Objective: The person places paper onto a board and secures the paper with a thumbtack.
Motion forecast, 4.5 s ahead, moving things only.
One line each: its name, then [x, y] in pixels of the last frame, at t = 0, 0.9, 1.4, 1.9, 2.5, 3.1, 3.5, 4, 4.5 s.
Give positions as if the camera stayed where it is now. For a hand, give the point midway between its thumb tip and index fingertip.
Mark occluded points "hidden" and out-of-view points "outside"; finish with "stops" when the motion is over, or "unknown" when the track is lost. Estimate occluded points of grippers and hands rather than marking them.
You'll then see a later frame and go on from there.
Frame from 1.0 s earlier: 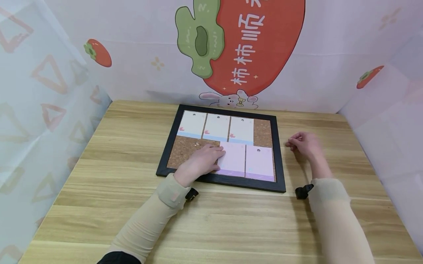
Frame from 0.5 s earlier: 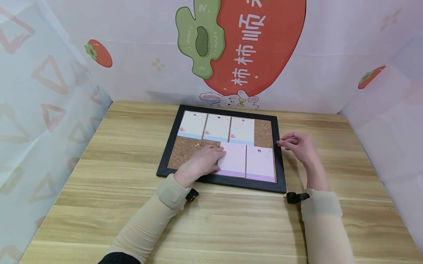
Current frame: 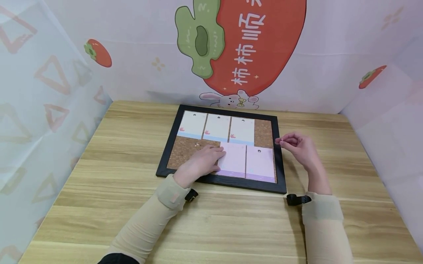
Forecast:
small metal thumbtack: [276, 142] [270, 145] [268, 148] [255, 149] [237, 149] [234, 147] stops
right hand: [278, 141] [269, 146] [266, 147] [254, 149] [235, 149] [232, 146] stops

